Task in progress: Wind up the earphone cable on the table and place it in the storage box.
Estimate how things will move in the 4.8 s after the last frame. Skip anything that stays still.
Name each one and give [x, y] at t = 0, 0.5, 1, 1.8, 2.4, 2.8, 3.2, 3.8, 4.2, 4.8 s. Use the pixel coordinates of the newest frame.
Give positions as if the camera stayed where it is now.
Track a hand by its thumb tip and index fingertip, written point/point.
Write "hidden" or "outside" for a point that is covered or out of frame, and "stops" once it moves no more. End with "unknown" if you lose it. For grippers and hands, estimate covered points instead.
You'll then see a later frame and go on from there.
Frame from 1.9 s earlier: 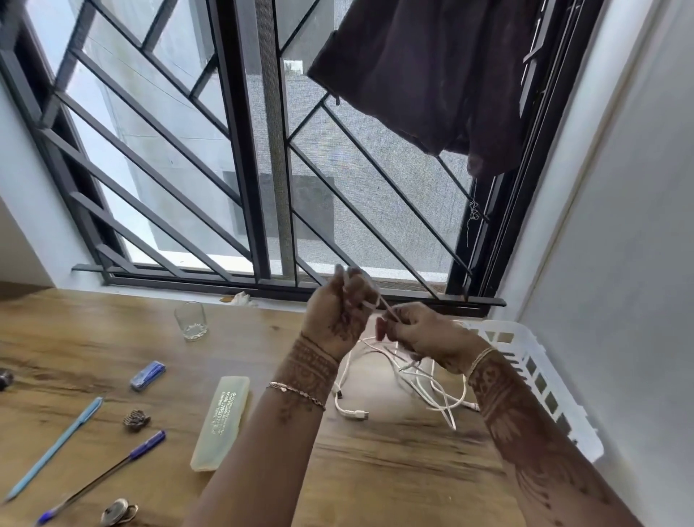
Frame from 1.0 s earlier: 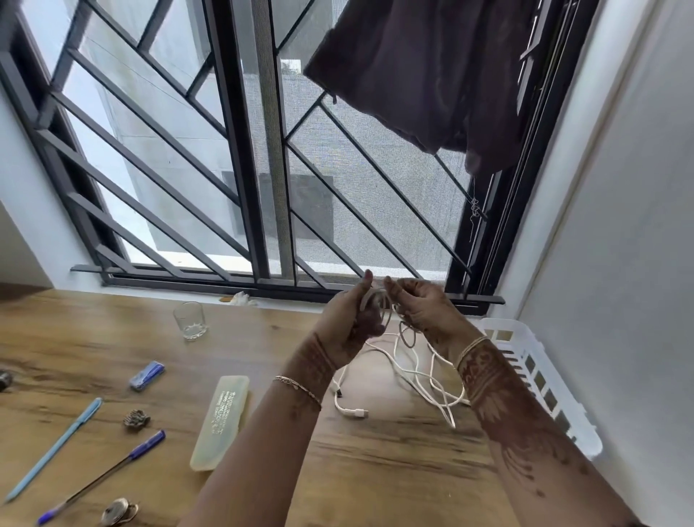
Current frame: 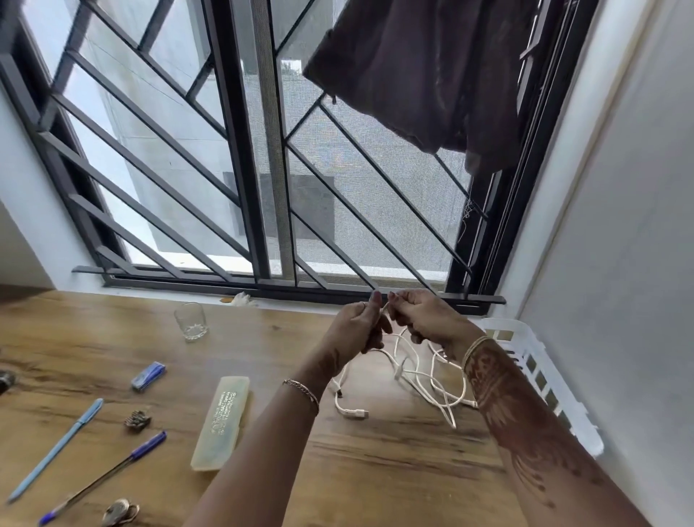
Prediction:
white cable: [383, 310] [364, 305] [381, 313] [365, 328] [358, 327] [366, 316] [368, 319] [369, 327] [373, 323] [366, 318]
left hand: [379, 292]/[387, 329] [355, 280]/[364, 287] [384, 300]/[385, 324] [362, 294]/[348, 326] [351, 296]/[342, 319] [361, 284]/[357, 309] [365, 288]/[362, 312] [369, 297]/[368, 313] [361, 292]/[365, 312] [353, 287]/[361, 308]
right hand: [385, 293]/[389, 316] [373, 322]/[372, 337] [384, 346]/[377, 348] [375, 322]/[367, 317] [361, 320]/[362, 340] [370, 316]/[370, 325] [374, 313]/[373, 317] [372, 326]/[369, 313] [390, 308]/[381, 303] [380, 320]/[383, 310]

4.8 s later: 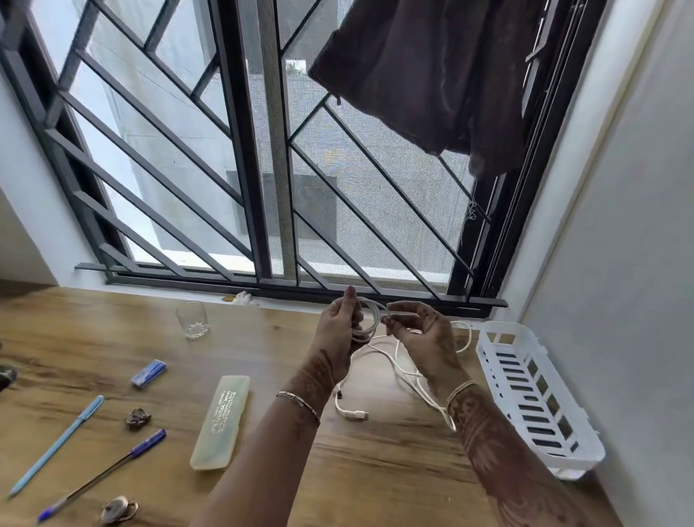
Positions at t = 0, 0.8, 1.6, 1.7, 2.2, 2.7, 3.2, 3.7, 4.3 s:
white cable: [368, 319] [376, 322] [386, 324] [390, 323] [464, 346] [527, 345] [504, 355] stops
left hand: [355, 288]/[362, 310] [361, 293]/[370, 315] [373, 300]/[378, 318] [376, 302]/[380, 315] [459, 345]/[451, 354] [495, 339]/[494, 344] [472, 353]/[478, 350] [462, 351]/[468, 348] [375, 356]/[376, 349]
right hand: [382, 322]/[385, 312] [368, 345]/[384, 314] [407, 303]/[397, 314] [408, 300]/[400, 317] [481, 331]/[476, 341] [535, 332]/[536, 341] [506, 340]/[512, 336] [511, 337]/[511, 338] [413, 365]/[407, 362]

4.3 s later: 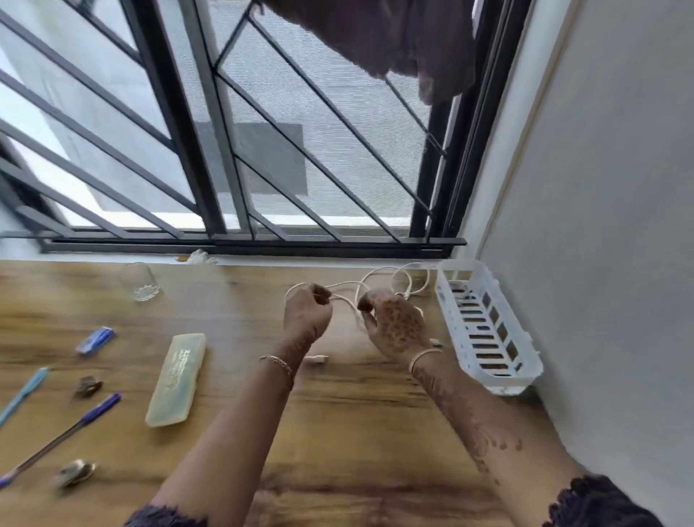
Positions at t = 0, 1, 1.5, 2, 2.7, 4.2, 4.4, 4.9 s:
white cable: [338, 301] [289, 317] [287, 296] [319, 310] [299, 278] [303, 263] [299, 258] [306, 260]
left hand: [328, 303]/[330, 296] [289, 298]/[303, 306] [284, 223]/[298, 222] [315, 273]/[329, 282] [294, 243]/[310, 244] [293, 230]/[298, 236] [285, 227]/[299, 229] [300, 241]/[317, 272]

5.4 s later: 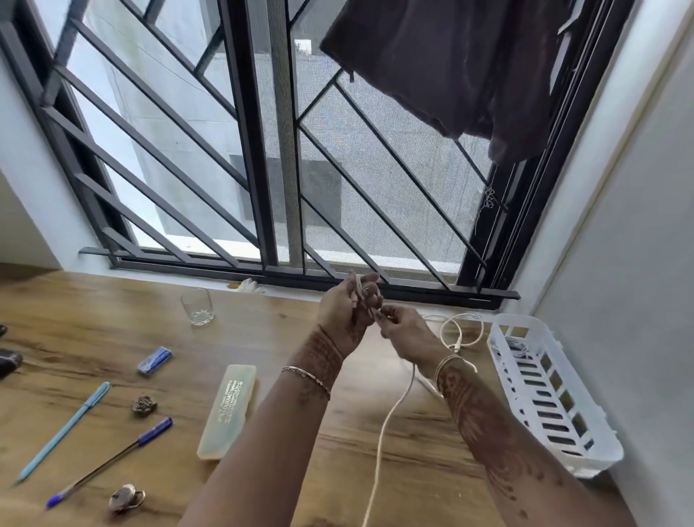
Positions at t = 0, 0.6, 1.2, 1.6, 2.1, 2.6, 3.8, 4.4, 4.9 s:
white cable: [368, 301] [374, 313] [360, 276] [373, 290] [384, 295] [370, 312] [364, 308] [370, 313] [374, 308]
left hand: [355, 272]/[377, 279] [365, 287]/[381, 336] [336, 249]/[369, 255] [366, 271]/[379, 293] [394, 287]/[379, 317] [378, 303]/[353, 320] [354, 274]/[358, 305] [359, 282]/[367, 309] [373, 278]/[370, 305]
right hand: [375, 313]/[372, 329] [371, 298]/[384, 321] [380, 291]/[374, 300] [376, 298]/[377, 297] [388, 304]/[395, 304] [402, 323]/[403, 314] [379, 293]/[370, 318] [370, 319]/[368, 308] [372, 301]/[384, 294]

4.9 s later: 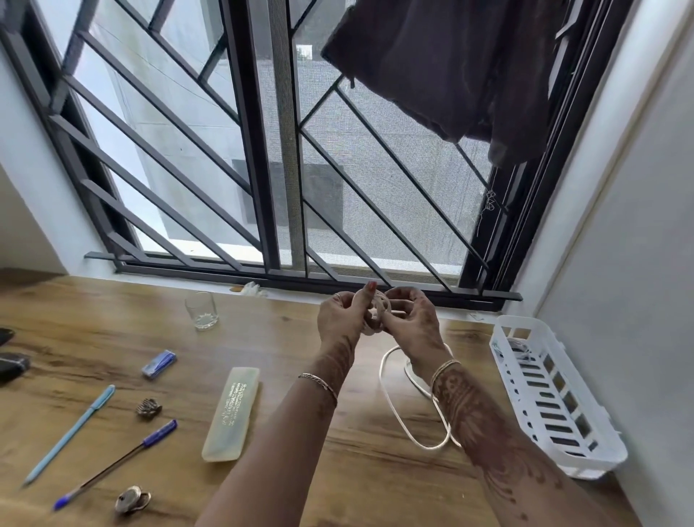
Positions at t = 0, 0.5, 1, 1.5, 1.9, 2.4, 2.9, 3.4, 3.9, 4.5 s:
white cable: [376, 311] [376, 313] [374, 310] [371, 313] [362, 312] [368, 320] [378, 325] [380, 324] [396, 329] [509, 357]
left hand: [375, 281]/[372, 308] [374, 291]/[373, 298] [379, 293]/[376, 312] [376, 295]/[377, 310] [350, 287]/[346, 311] [356, 298]/[360, 316] [366, 302]/[367, 315] [369, 302]/[373, 316] [388, 305]/[387, 318] [494, 329]/[497, 350]

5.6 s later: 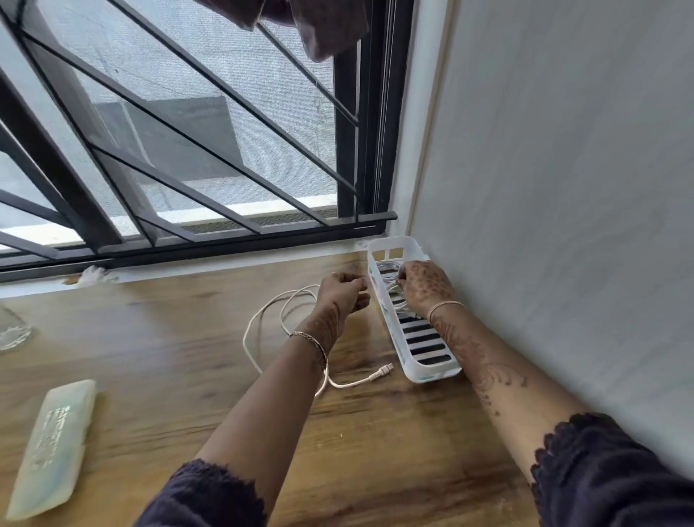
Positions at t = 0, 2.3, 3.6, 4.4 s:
white cable: [287, 331] [292, 339] [252, 361] [257, 364]
left hand: [361, 283]/[362, 280] [260, 310]/[261, 304] [219, 270]/[223, 277] [149, 272]/[165, 265]
right hand: [403, 274]/[401, 275] [285, 317]/[296, 294] [236, 287]/[219, 269] [171, 333]/[174, 358]

